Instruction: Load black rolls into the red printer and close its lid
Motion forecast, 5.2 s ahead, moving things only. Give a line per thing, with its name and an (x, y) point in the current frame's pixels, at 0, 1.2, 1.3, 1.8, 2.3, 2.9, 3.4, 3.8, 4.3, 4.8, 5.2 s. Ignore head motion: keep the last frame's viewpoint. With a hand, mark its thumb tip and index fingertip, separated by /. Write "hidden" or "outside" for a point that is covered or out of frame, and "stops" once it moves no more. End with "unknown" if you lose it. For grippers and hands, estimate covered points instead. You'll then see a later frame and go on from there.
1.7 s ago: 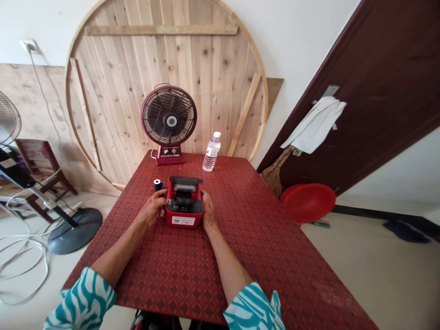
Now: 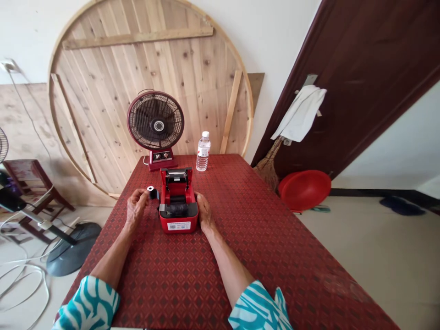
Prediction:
black roll with white core: (151, 192) (151, 192) (151, 192) (151, 192) (151, 192) (151, 192) (152, 192) (148, 193) (180, 196) (182, 199) (180, 201)
black roll with white core: (177, 200) hidden hidden (180, 198) (185, 195) (145, 204) (148, 201) stops
left hand: (148, 191)/(148, 193) (157, 198)/(162, 187) (157, 196)/(161, 183) (175, 197)/(181, 196) (175, 196)/(182, 191) (147, 204)/(143, 197) (151, 193)/(152, 191) (149, 184)/(149, 174) (177, 198)/(183, 196) (179, 190)/(179, 190) (173, 212)/(177, 208)
right hand: (199, 195)/(192, 191) (201, 194)/(195, 188) (200, 194)/(198, 186) (199, 193)/(194, 187) (198, 193)/(193, 188) (198, 194)/(193, 189) (197, 193)/(192, 189) (197, 193)/(192, 189) (196, 193)/(191, 188) (197, 193)/(191, 188) (201, 183)/(195, 177)

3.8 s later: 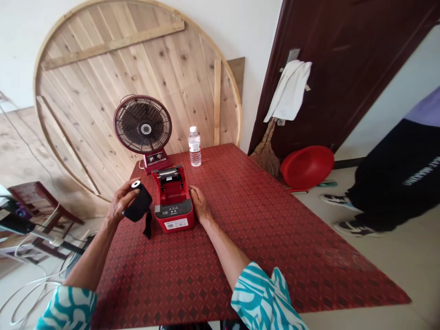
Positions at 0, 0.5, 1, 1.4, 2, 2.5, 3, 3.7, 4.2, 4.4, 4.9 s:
black roll with white core: (139, 198) (174, 196) (174, 198) (172, 200) hidden hidden hidden hidden hidden hidden (173, 199)
left hand: (141, 189)/(142, 180) (173, 198)/(179, 195) (172, 190)/(174, 190) (168, 212)/(173, 208) (162, 211)/(162, 201) (157, 207)/(164, 204) (139, 198)/(138, 194) (155, 204)/(154, 198) (158, 208)/(158, 197) (159, 211)/(159, 204) (160, 211)/(154, 207)
right hand: (192, 190)/(187, 187) (191, 191)/(186, 187) (192, 190)/(187, 186) (194, 179)/(189, 175) (192, 188)/(183, 190) (193, 192)/(184, 192) (200, 189)/(194, 186) (197, 190)/(192, 188) (196, 190)/(190, 188) stops

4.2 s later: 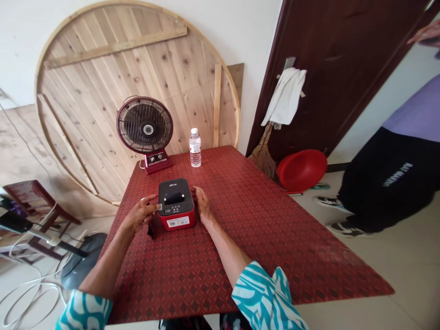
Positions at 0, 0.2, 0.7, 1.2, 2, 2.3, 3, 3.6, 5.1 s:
black roll with white core: hidden hidden (176, 198) (176, 198) (176, 198) (176, 198) (159, 188) (145, 179) hidden
black roll with white core: (145, 203) (145, 203) (145, 203) (145, 203) (145, 203) (145, 203) (145, 203) (145, 203) (173, 192)
left hand: (161, 206)/(160, 196) (162, 209)/(161, 203) (162, 209)/(156, 205) (153, 202)/(152, 199) unknown

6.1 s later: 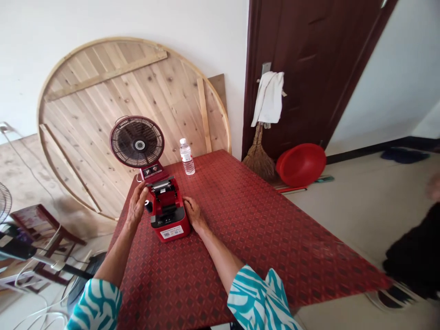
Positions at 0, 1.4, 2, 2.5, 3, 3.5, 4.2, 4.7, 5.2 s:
left hand: (147, 189)/(147, 181) (150, 218)/(158, 216) (144, 219)/(142, 213) (145, 215)/(147, 220) (154, 220)/(154, 223) (155, 221)/(153, 223) (151, 217)/(150, 225) (169, 210)/(175, 208) (169, 212)/(172, 206)
right hand: (186, 201)/(180, 199) (179, 198)/(178, 192) (188, 207)/(184, 205) stops

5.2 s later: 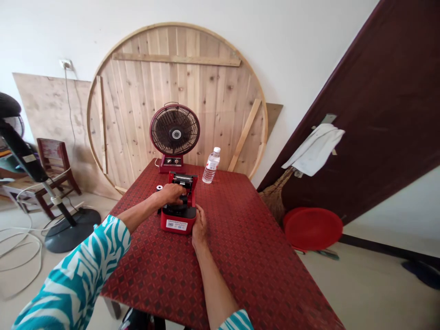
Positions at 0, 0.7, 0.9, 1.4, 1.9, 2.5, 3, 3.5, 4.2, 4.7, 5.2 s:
black roll with white core: (159, 188) (159, 188) (159, 188) (159, 188) (180, 193) (178, 200) stops
black roll with white core: (179, 199) (149, 200) stops
left hand: (179, 204)/(184, 199) (151, 203)/(150, 197) (152, 196)/(151, 189) (159, 188)/(159, 186) (180, 197)/(184, 192) (179, 202)/(183, 202) (174, 213)/(176, 208) (174, 213)/(176, 207) (173, 213)/(175, 208) (173, 216)/(171, 201) (167, 210)/(167, 196)
right hand: (197, 211)/(194, 205) (198, 210)/(195, 206) (197, 210)/(195, 206) (197, 209)/(194, 205) (197, 209)/(193, 204) (197, 208)/(192, 203) (197, 209)/(194, 205) (202, 183)/(196, 183) (201, 178)/(195, 177) (202, 200)/(194, 203) (201, 206)/(195, 201)

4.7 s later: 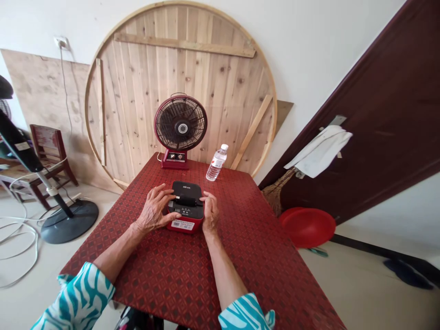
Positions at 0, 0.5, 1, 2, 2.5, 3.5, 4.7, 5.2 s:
black roll with white core: (185, 200) (185, 200) (185, 200) (185, 200) (185, 200) hidden (163, 188) (162, 188)
left hand: (179, 215)/(177, 199) (174, 209)/(172, 194) (172, 200)/(169, 196) (173, 203)/(168, 205) (171, 200)/(168, 205) unknown
right hand: (209, 199)/(200, 201) (208, 205)/(201, 199) (205, 205)/(199, 199) stops

